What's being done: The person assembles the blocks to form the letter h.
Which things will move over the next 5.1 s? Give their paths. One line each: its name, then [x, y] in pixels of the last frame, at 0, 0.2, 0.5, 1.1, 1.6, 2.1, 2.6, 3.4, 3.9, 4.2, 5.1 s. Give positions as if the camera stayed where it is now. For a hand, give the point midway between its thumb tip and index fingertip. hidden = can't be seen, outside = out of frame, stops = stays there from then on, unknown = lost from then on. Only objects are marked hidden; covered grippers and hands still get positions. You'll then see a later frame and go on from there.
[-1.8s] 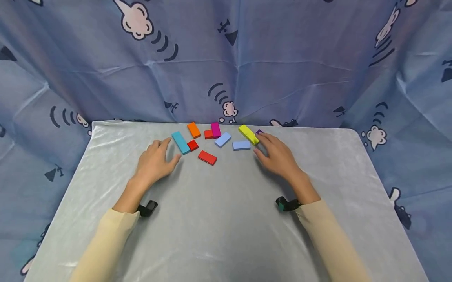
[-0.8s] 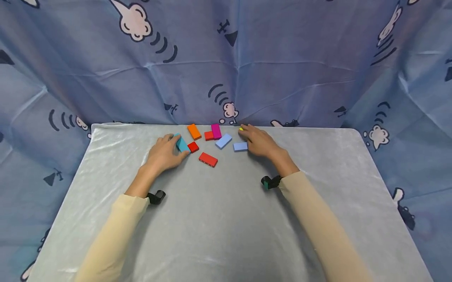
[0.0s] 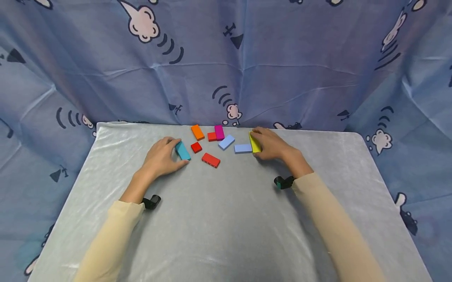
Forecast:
long turquoise block: [183, 151] [180, 157] [182, 165] [184, 193] [197, 210] [208, 228] [209, 233] [208, 238] stops
long yellow block: [255, 143] [255, 144] [254, 145] [246, 152] [232, 166] [222, 177] [216, 187] [214, 197] [213, 199] stops
left hand: [192, 150] [190, 156] [189, 165] [192, 195] [206, 211] [216, 229] [219, 236] [217, 243] stops
right hand: [259, 142] [260, 144] [259, 144] [252, 153] [237, 168] [227, 178] [221, 189] [219, 199] stops

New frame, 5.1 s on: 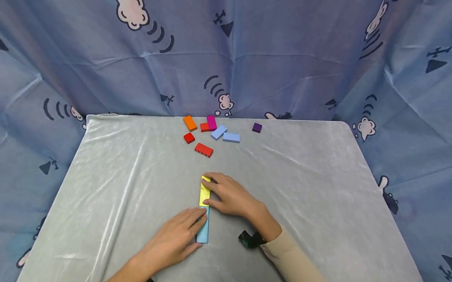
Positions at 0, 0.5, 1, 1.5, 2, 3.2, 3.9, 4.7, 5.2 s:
red rectangular block: [204, 150] [204, 150] [204, 150] [204, 150] [204, 150] hidden [205, 156] [205, 164] [205, 167]
left hand: [213, 230] [215, 230] [215, 221] [217, 208] [216, 212] stops
right hand: [210, 191] [210, 190] [215, 182] [223, 176] [225, 172] [204, 154] [209, 156] [210, 165] [210, 168]

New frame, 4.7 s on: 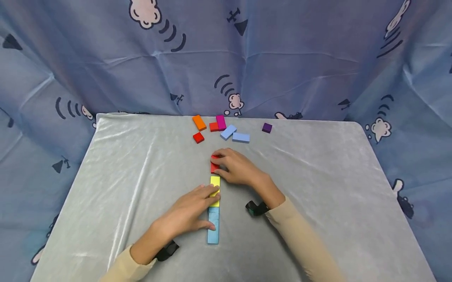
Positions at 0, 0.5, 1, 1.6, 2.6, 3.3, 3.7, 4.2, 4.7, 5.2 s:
magenta block: [221, 122] [221, 122] [221, 122] [221, 122] [221, 122] [221, 125] [221, 127] [221, 125] [220, 126] [214, 146]
right hand: [220, 165] [220, 168] [220, 168] [217, 163] [224, 131] [224, 125] [226, 126] [227, 124] [225, 126] [219, 145]

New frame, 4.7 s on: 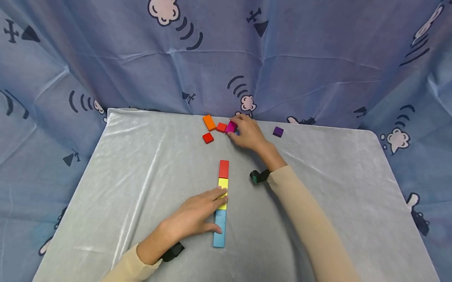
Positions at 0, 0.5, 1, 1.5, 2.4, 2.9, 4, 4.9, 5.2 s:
magenta block: [231, 127] [224, 148] [226, 151] stops
pale blue block: [253, 141] [253, 141] [253, 141] [253, 141] [253, 141] [253, 141] hidden [251, 152] [251, 155]
right hand: [236, 127] [230, 147] [231, 152] [229, 157] [228, 158] [228, 158] [252, 145] [256, 152] [255, 154]

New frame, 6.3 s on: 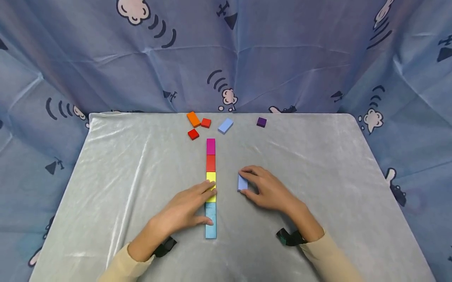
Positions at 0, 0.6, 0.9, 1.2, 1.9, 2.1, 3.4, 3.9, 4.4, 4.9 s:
pale blue block: [243, 183] [250, 198] [252, 209] [255, 219] [256, 222] stops
right hand: [247, 181] [254, 197] [257, 209] [260, 218] [260, 223] [260, 223] [261, 223] [262, 214] [264, 195] [255, 176]

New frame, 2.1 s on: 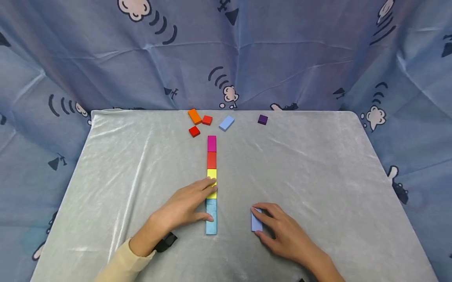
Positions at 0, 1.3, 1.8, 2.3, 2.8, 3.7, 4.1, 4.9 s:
right hand: [260, 220] [262, 221] [262, 211] [265, 192] [256, 173] [243, 148] [242, 141] [237, 128]

